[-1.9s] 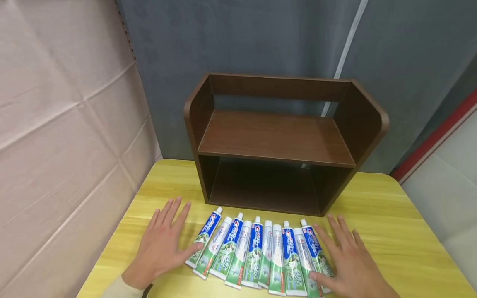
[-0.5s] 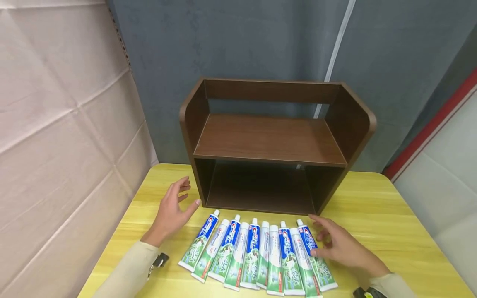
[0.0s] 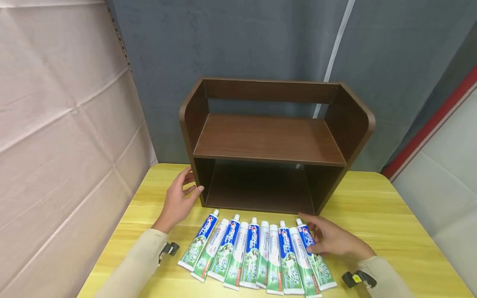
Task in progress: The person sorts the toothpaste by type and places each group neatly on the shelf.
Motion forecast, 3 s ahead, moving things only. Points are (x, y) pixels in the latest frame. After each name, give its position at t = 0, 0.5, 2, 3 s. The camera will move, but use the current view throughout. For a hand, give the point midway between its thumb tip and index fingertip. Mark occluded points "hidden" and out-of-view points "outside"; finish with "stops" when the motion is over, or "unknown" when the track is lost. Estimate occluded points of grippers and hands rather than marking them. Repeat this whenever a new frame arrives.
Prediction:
blue and green Crest toothpaste tube: (313, 254) (314, 254) (310, 247) (290, 239)
right hand: (303, 233) (303, 235) (299, 223) (285, 209)

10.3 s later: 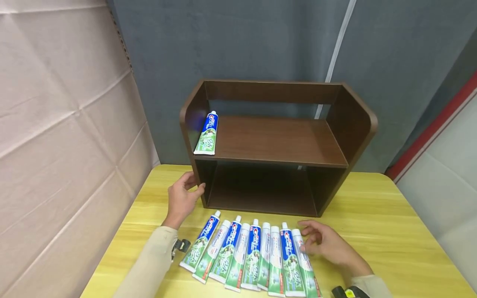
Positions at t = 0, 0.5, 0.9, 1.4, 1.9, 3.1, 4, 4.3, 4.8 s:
white and green toothpaste tube: (305, 264) (305, 264) (305, 263) (303, 260) (305, 252) (287, 236) (258, 213) (252, 207) (240, 200)
right hand: (300, 237) (299, 246) (299, 248) (299, 248) (301, 246) (284, 226) (255, 204) (250, 199) (239, 194)

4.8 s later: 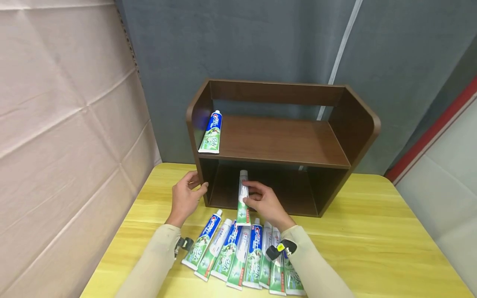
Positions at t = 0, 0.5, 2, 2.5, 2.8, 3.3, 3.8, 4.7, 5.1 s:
white and green toothpaste tube: (243, 199) (233, 190) (217, 186) stops
right hand: (242, 193) (232, 185) (219, 185) (222, 185) (226, 187) (237, 192) (255, 203) (287, 222) (289, 234)

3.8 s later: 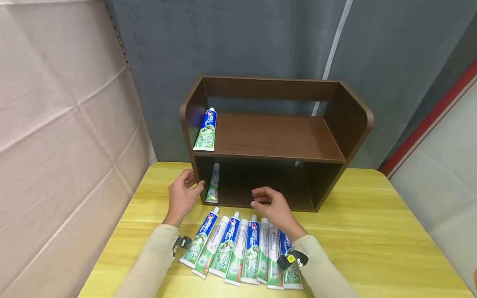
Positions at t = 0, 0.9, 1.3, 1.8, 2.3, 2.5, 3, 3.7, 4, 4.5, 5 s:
blue and green Crest toothpaste tube: (288, 253) (288, 253) (288, 253) (293, 260) (294, 257) (293, 255) (292, 247) (288, 244) (282, 243) (281, 243) (267, 233)
right hand: (252, 200) (284, 218) (285, 230) (283, 238) (285, 236) (283, 238) (283, 246) (282, 242) (280, 242) (278, 242) (275, 238)

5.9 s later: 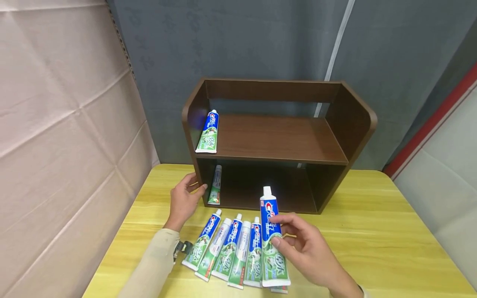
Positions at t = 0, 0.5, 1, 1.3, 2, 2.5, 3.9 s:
blue and green Crest toothpaste tube: (272, 238) (270, 221) (264, 204) (261, 191) (250, 161) (243, 141) (236, 132)
right hand: (272, 230) (271, 215) (266, 199) (261, 185) (250, 153) (244, 134) (235, 123)

